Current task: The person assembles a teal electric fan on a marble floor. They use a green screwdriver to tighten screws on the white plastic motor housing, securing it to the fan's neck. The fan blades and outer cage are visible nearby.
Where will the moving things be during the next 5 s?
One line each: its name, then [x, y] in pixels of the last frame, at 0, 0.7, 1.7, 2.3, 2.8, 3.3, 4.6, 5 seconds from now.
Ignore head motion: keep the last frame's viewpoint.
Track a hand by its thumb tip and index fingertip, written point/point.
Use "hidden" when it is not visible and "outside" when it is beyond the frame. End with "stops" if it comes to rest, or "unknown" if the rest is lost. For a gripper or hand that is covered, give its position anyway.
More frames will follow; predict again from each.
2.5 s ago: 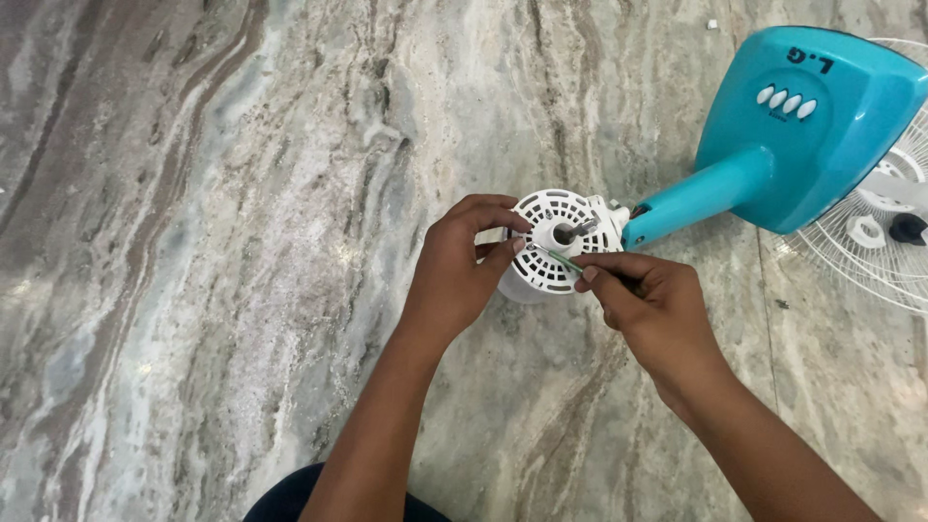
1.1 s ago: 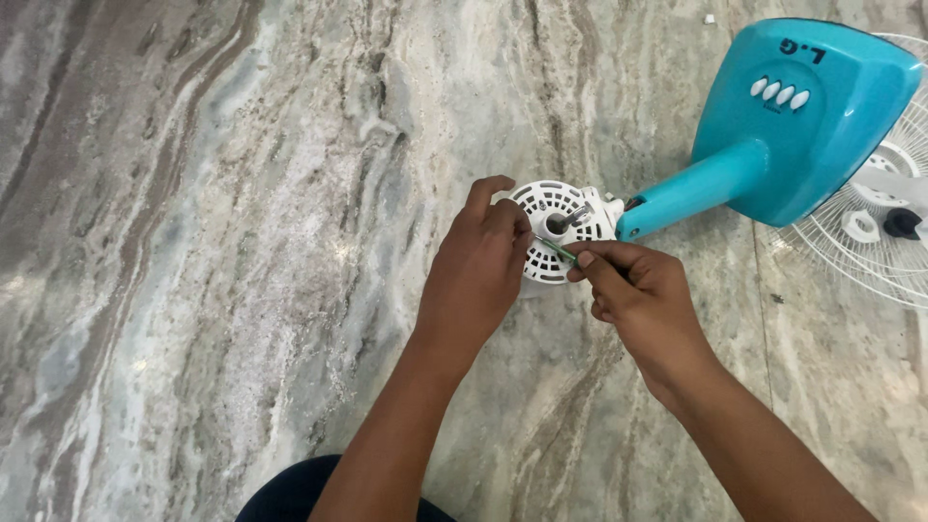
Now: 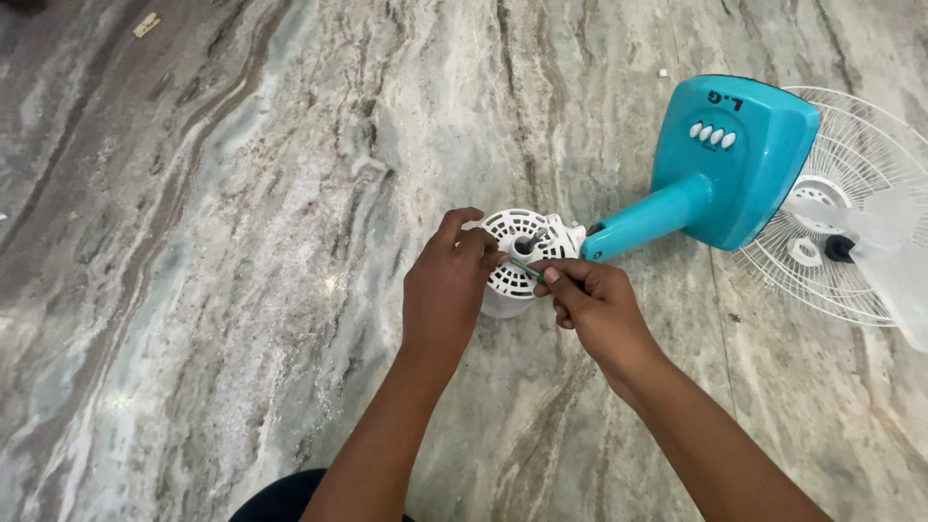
green screwdriver: [538, 276] [536, 276] [539, 277] [687, 356] [833, 318] [808, 305] outside [642, 231]
small metal screw: hidden hidden [502, 242] [631, 338] [689, 326] [685, 312] hidden hidden
left hand: [500, 260]/[491, 253] [499, 252]/[485, 246] [500, 229]/[485, 226] [613, 302]/[631, 317] [690, 297]/[694, 293] [683, 291]/[678, 287] [228, 367]/[274, 331] [477, 173]/[463, 144]
right hand: [548, 273]/[527, 268] [546, 268]/[525, 271] [549, 268]/[527, 276] [706, 365]/[684, 351] [848, 322]/[826, 314] [823, 301]/[796, 298] outside [630, 223]/[620, 230]

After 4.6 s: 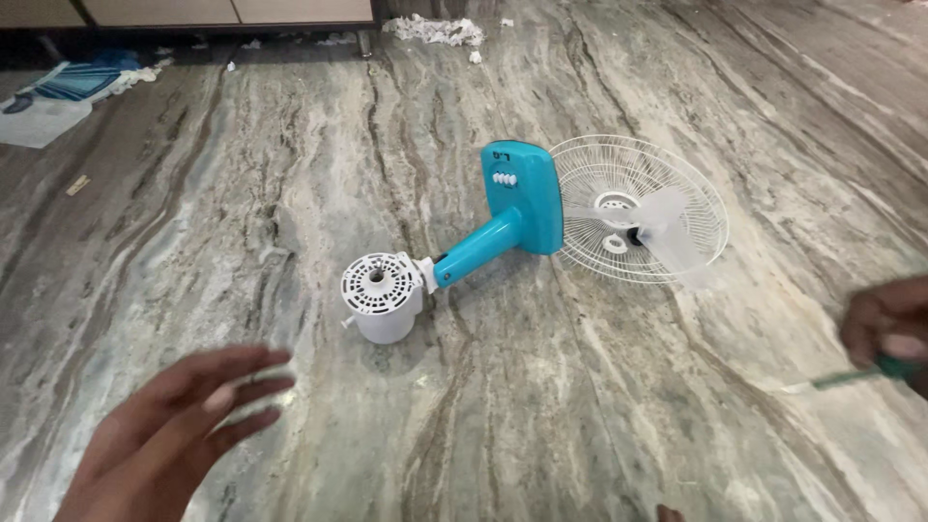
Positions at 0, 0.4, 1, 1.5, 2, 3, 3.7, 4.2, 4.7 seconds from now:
green screwdriver: [884, 370] [499, 234] [435, 215] [437, 231] [430, 238] [421, 239] [420, 236] [427, 224] [420, 230]
left hand: [213, 395]/[247, 366] [370, 218]/[361, 201] [469, 315]/[388, 243] [445, 323]/[392, 241] [451, 325]/[404, 248] stops
right hand: [825, 311]/[845, 334] [486, 230]/[488, 237] [425, 207]/[430, 212] [448, 230]/[448, 218] [440, 233]/[437, 222] [420, 233]/[428, 227] [417, 229]/[427, 225] [429, 213]/[434, 208] [420, 221]/[427, 218]

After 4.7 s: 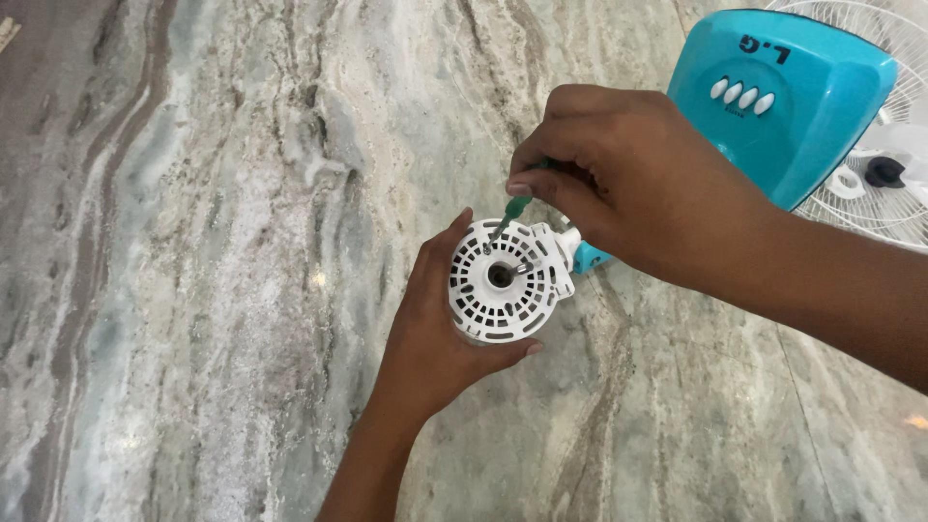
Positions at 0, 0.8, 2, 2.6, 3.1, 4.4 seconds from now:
green screwdriver: [516, 206] [513, 215] [505, 221] [499, 229] [485, 234] [503, 219]
right hand: [519, 191]/[528, 183] [519, 203]/[522, 190] [508, 215]/[515, 198] [516, 230]/[508, 206] [529, 229]/[485, 214] [531, 217]/[530, 204]

